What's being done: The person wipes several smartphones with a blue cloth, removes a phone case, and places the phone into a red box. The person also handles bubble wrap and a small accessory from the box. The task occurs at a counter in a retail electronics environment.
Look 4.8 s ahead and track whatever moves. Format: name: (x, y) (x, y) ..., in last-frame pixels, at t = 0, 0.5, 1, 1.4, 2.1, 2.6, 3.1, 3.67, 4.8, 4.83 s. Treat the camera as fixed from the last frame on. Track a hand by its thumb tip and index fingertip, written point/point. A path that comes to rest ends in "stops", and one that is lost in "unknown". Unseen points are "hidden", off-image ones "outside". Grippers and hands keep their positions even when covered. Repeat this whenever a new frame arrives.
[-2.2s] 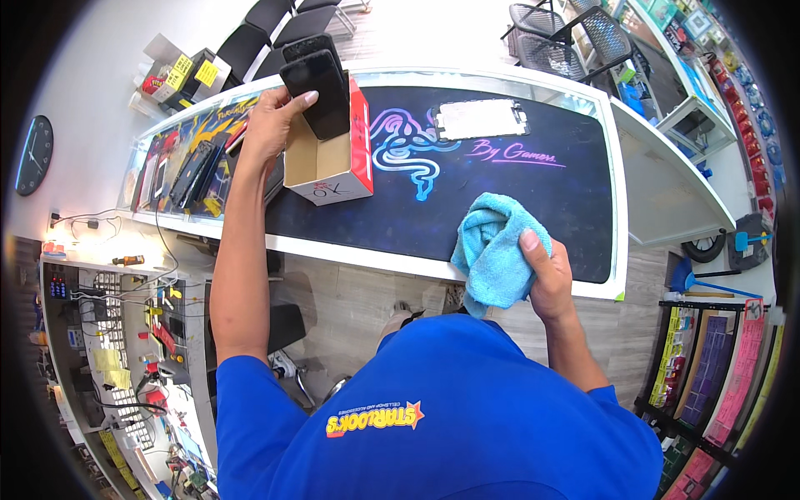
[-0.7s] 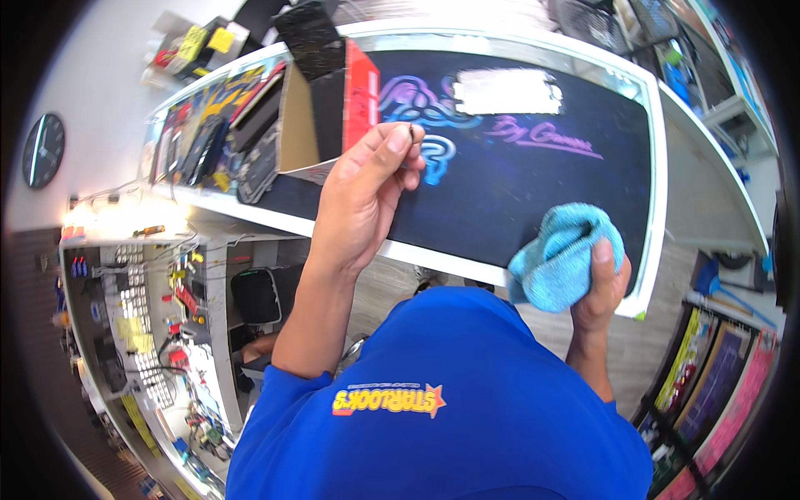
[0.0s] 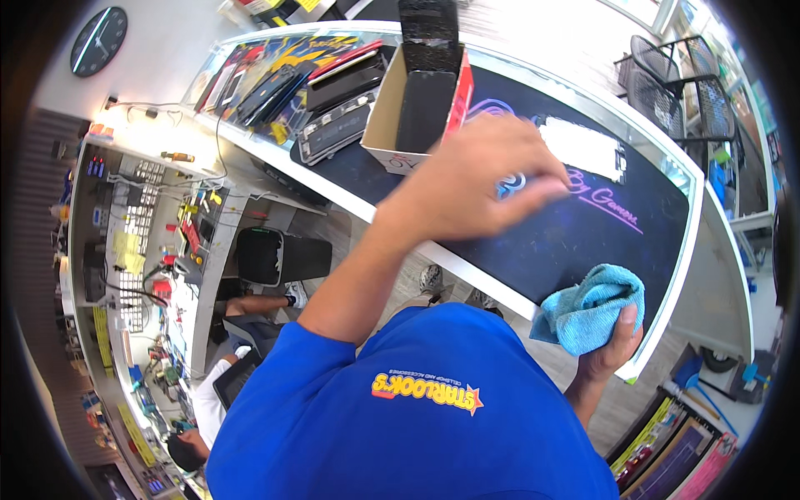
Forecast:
blue microfiber cloth: (588, 310) (584, 297) (457, 261) (443, 269) (529, 287) (527, 278) (533, 201) (489, 217) stops
silver iPhone with exposed internals: (338, 129) (343, 128) (298, 132) (278, 102) (339, 99) (398, 102) stops
bubble wrap sleeve: hidden (372, 119) (372, 119) (372, 119) (372, 119) (358, 122) (323, 98) (359, 159) (324, 158) (326, 157)
black-screen smartphone with gray edges: hidden hidden hidden hidden hidden (349, 125) (308, 112) (318, 174) (317, 185) (319, 184)
left hand: (540, 185)/(544, 170) (325, 164)/(305, 126) (288, 151)/(276, 117) (224, 103)/(257, 81) (474, 80)/(415, 45) (343, 151)/(334, 120) (287, 112)/(303, 108) (283, 176)/(320, 162) (277, 225)/(302, 197) (277, 225)/(302, 198)
right hand: (634, 305)/(612, 276) (630, 288)/(603, 258) (483, 242)/(476, 214) (461, 260)/(462, 234) (562, 277)/(543, 255) (558, 262)/(539, 244) (539, 197)/(581, 167) (316, 121)/(349, 122) (303, 93)/(313, 134) (305, 92)/(315, 134)

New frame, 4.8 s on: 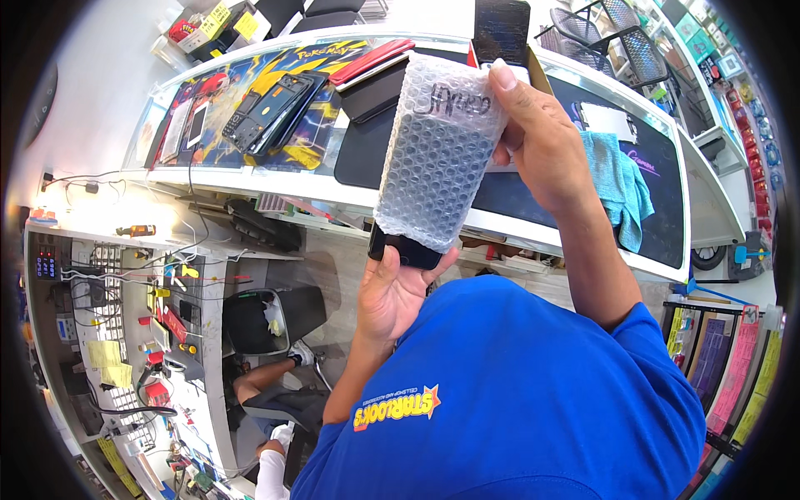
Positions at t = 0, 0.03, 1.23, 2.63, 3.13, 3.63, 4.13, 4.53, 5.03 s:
bubble wrap sleeve: (439, 152) (442, 151) (624, 140) (624, 140) (624, 140) (624, 140) (629, 150) (665, 140) (629, 118)
black-screen smartphone with gray edges: (429, 187) (432, 186) (462, 180) (447, 240) (396, 215) (552, 160) (675, 216) (642, 226) (631, 193)
left hand: (383, 251)/(403, 208) (382, 251)/(403, 210) (432, 226)/(423, 184) (451, 262)/(453, 227) (374, 218)/(387, 184) (561, 170)/(546, 133) (629, 132)/(633, 124) (664, 150)/(662, 138) (629, 194)/(640, 192)
right hand: (502, 65)/(461, 119) (507, 64)/(466, 118) (542, 183)/(539, 125) (466, 257)/(457, 226) (600, 167)/(628, 114) (575, 233)/(557, 187) (693, 240)/(677, 209) (666, 248)/(650, 217) (658, 216)/(644, 180)

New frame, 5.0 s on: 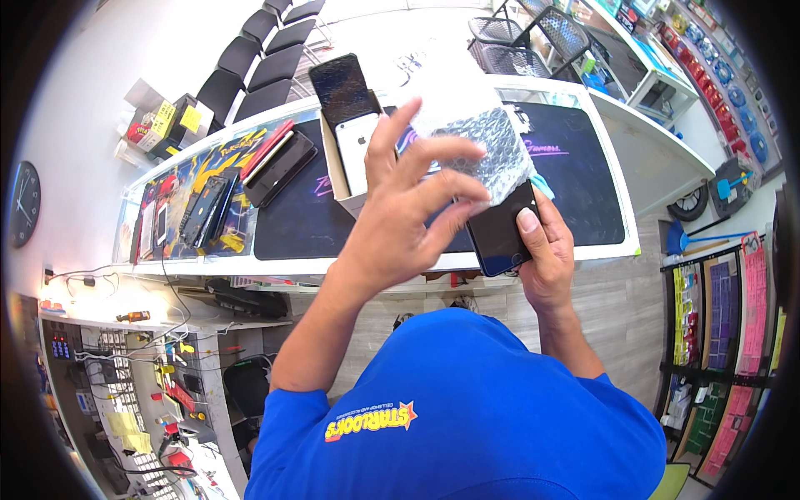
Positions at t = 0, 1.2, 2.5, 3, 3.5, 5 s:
silver iPhone with exposed internals: (358, 149) (358, 149) (371, 160) (371, 160) (383, 162) hidden
bubble wrap sleeve: (460, 125) (393, 160) (236, 112) (248, 216) (260, 229) (368, 144)
black-screen smartphone with gray edges: (490, 200) (405, 185) (233, 115) (243, 218) (254, 231) (367, 150)
left hand: (469, 207)/(476, 200) (435, 180)/(407, 117) (240, 107)/(251, 98) (250, 216)/(252, 195) (264, 232)/(260, 209) (349, 80)/(349, 84)
right hand: (527, 212)/(512, 177) (487, 155)/(440, 149) (350, 169)/(355, 118) (391, 152)/(346, 158) (389, 148)/(360, 143) (370, 141)/(374, 114)

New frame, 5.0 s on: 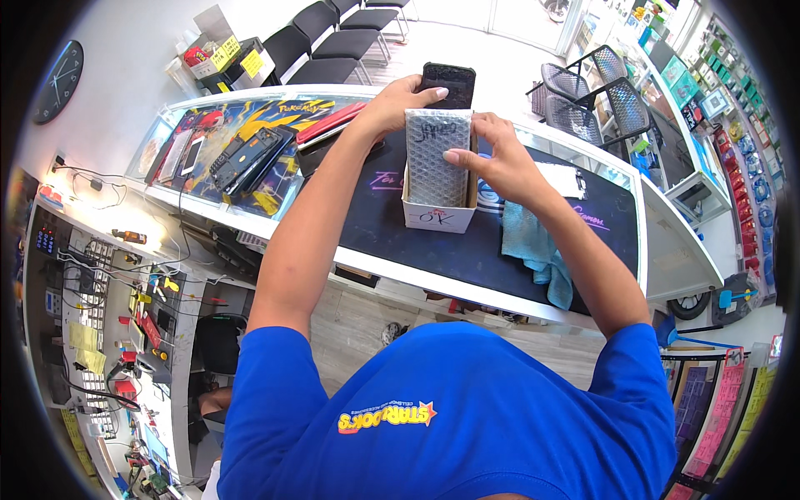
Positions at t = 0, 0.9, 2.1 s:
bubble wrap sleeve: (438, 156) (443, 164) (437, 113)
black-screen smartphone with gray edges: (438, 162) (442, 169) (437, 113)
left hand: (445, 89)/(438, 91) (459, 84)/(459, 99) (444, 114)/(440, 71)
right hand: (449, 156)/(457, 132) (434, 230)/(484, 160) (462, 226)/(464, 213)

